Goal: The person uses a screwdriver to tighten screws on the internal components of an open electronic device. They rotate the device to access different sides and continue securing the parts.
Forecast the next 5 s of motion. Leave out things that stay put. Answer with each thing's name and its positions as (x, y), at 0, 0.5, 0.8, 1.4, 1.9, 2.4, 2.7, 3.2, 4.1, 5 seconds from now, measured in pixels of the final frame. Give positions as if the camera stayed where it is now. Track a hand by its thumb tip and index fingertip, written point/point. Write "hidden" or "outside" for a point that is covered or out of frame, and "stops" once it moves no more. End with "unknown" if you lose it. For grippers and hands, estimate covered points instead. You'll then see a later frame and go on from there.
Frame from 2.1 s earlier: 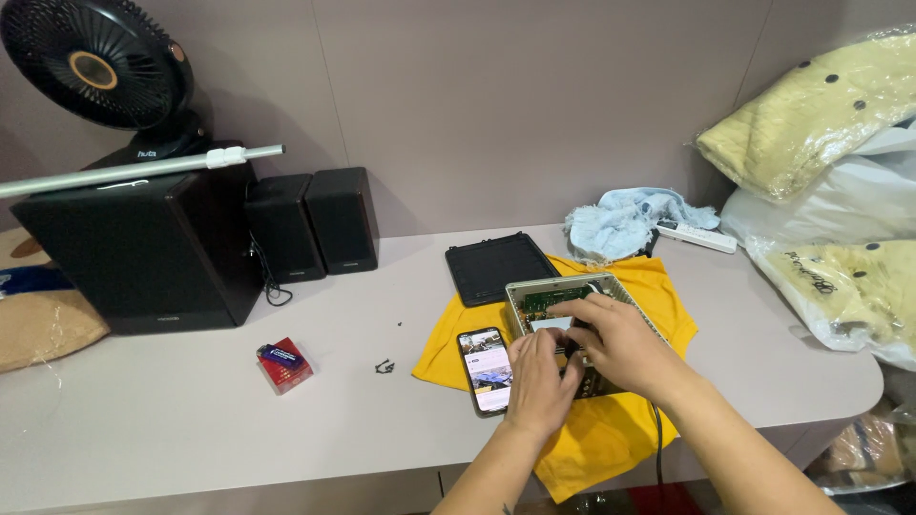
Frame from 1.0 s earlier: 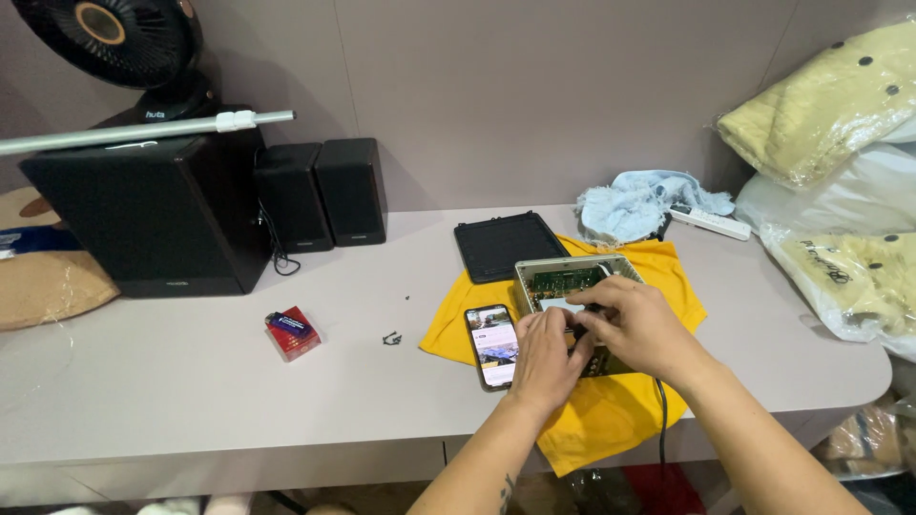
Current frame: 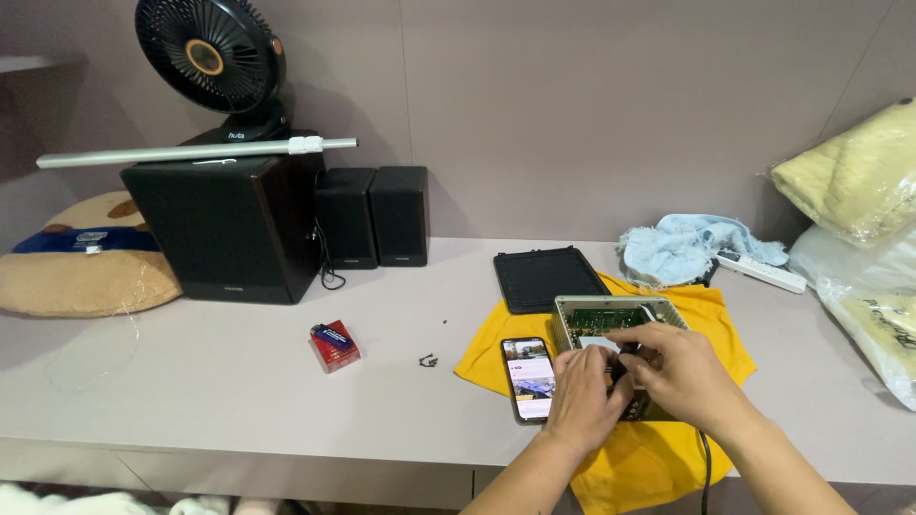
black-handled screwdriver: (623, 356) (625, 353) (623, 354) (626, 351) (541, 318) (497, 324) (580, 307) (699, 317) (717, 326) (703, 309)
small black screw: (444, 322) (444, 322) (444, 322) (444, 322) hidden hidden hidden (626, 315) (646, 327) (645, 344)
left hand: (629, 374)/(615, 368) (629, 372)/(614, 371) (626, 376)/(613, 374) (628, 373)/(615, 374) (471, 340)/(475, 326) (448, 353)/(446, 352) (521, 313)/(525, 302) (625, 325)/(620, 316) (646, 336)/(635, 323) (638, 351)/(634, 325)
right hand: (628, 361)/(610, 338) (620, 356)/(615, 339) (620, 354)/(620, 342) (625, 345)/(621, 333) (542, 314)/(548, 298) (503, 320)/(506, 306) (605, 301)/(610, 288) (741, 314)/(754, 302) (756, 314)/(769, 308) (731, 283)/(739, 275)

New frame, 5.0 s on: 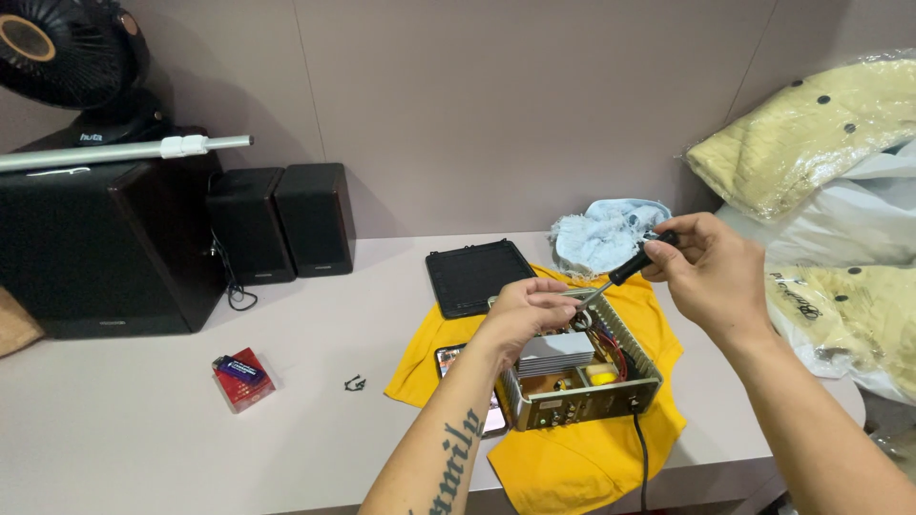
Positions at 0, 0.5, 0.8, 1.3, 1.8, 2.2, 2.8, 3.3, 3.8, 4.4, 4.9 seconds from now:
black-handled screwdriver: (627, 269) (607, 275) (594, 287) (580, 308) (580, 314) (581, 312) (589, 287) stops
left hand: (573, 315)/(569, 292) (567, 317)/(560, 293) (555, 318)/(558, 303) (557, 343)/(563, 343) (559, 345)/(561, 342) (572, 351)/(573, 343) (577, 310)/(576, 297) stops
right hand: (650, 243)/(656, 235) (625, 258)/(625, 245) (604, 277)/(607, 263) (586, 294)/(584, 285) (584, 297)/(584, 286) (579, 294)/(576, 285) (591, 286)/(590, 261) (589, 288)/(599, 264) stops

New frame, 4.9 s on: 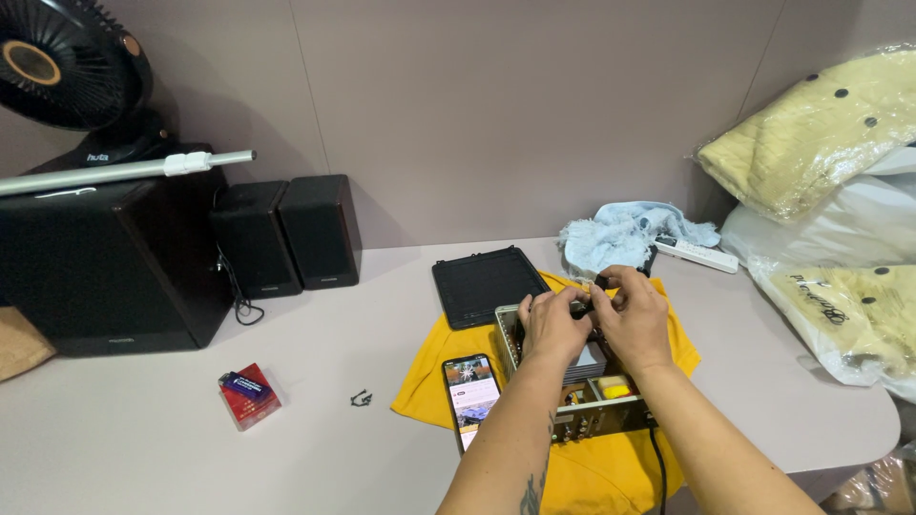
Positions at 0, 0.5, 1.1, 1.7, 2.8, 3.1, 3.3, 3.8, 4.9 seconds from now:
open metal electronic device: (581, 373) (581, 373) (581, 373) (581, 373) (617, 355) (714, 304) (655, 338) (634, 388) (591, 377)
black-handled screwdriver: (597, 290) (600, 289) (599, 291) (596, 294) (715, 448) (775, 326) (784, 440) (679, 472) (601, 471)
left hand: (588, 314)/(587, 301) (592, 314)/(587, 300) (592, 314)/(586, 301) (596, 314)/(579, 292) (597, 269)/(588, 259) (587, 227)/(599, 250) (566, 243)/(570, 277) (529, 299)/(541, 318) (502, 303)/(511, 318)
right hand: (595, 289)/(605, 275) (598, 291)/(610, 273) (599, 292)/(610, 278) (601, 279)/(615, 268) (676, 389)/(667, 365) (703, 356)/(746, 306) (632, 387)/(676, 341) (600, 416)/(592, 394) (529, 475)/(522, 390)

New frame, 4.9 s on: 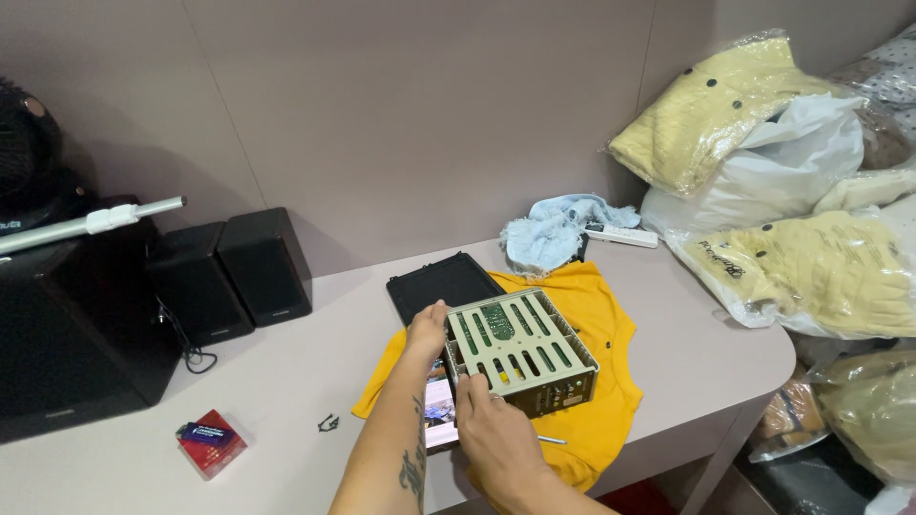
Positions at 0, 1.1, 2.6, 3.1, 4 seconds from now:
open metal electronic device: (518, 352) (535, 360) stops
black-handled screwdriver: (544, 438) (627, 347) (638, 333) (656, 328) (621, 322)
left hand: (440, 301)/(452, 314) (572, 331)/(577, 335) (592, 316)/(596, 310) (612, 293)/(603, 290) (584, 312)/(584, 300)
right hand: (482, 456)/(463, 378) (614, 362)/(618, 354) (619, 340)/(621, 342) (616, 302)/(614, 295) (611, 336)/(610, 328)

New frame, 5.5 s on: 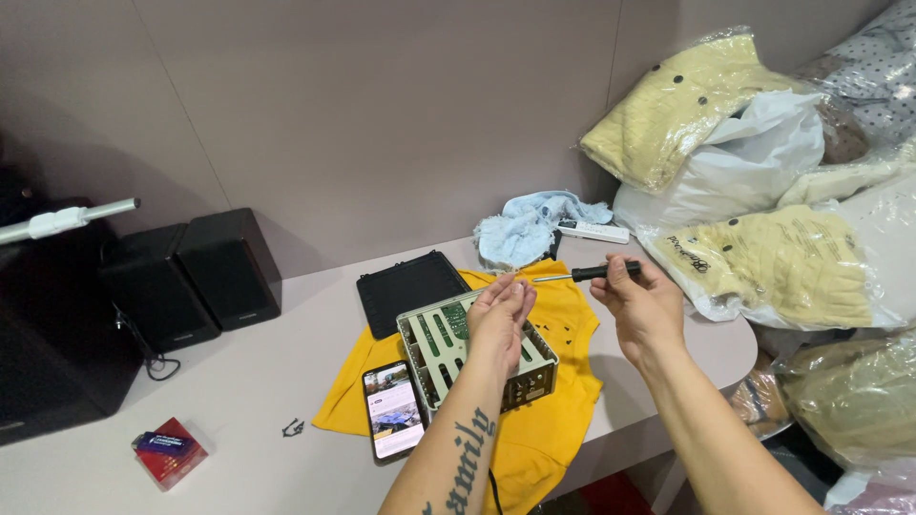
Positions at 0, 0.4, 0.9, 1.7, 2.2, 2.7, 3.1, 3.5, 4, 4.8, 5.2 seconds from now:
black-handled screwdriver: (584, 273) (581, 283) (571, 295) (493, 311) (482, 318) (475, 316) stops
left hand: (521, 288)/(512, 277) (524, 284)/(514, 273) (519, 279)/(510, 270) (467, 285)/(458, 272) (436, 293)/(438, 278) (444, 301)/(448, 292) stops
right hand: (615, 256)/(611, 257) (610, 271)/(606, 274) (578, 295)/(587, 289) (503, 326)/(506, 318) (489, 332)/(495, 328) (482, 324)/(489, 321) (476, 321)/(487, 313) (477, 334)/(485, 317) (485, 326)/(482, 322) (480, 327)/(483, 319) (483, 329)/(487, 315)

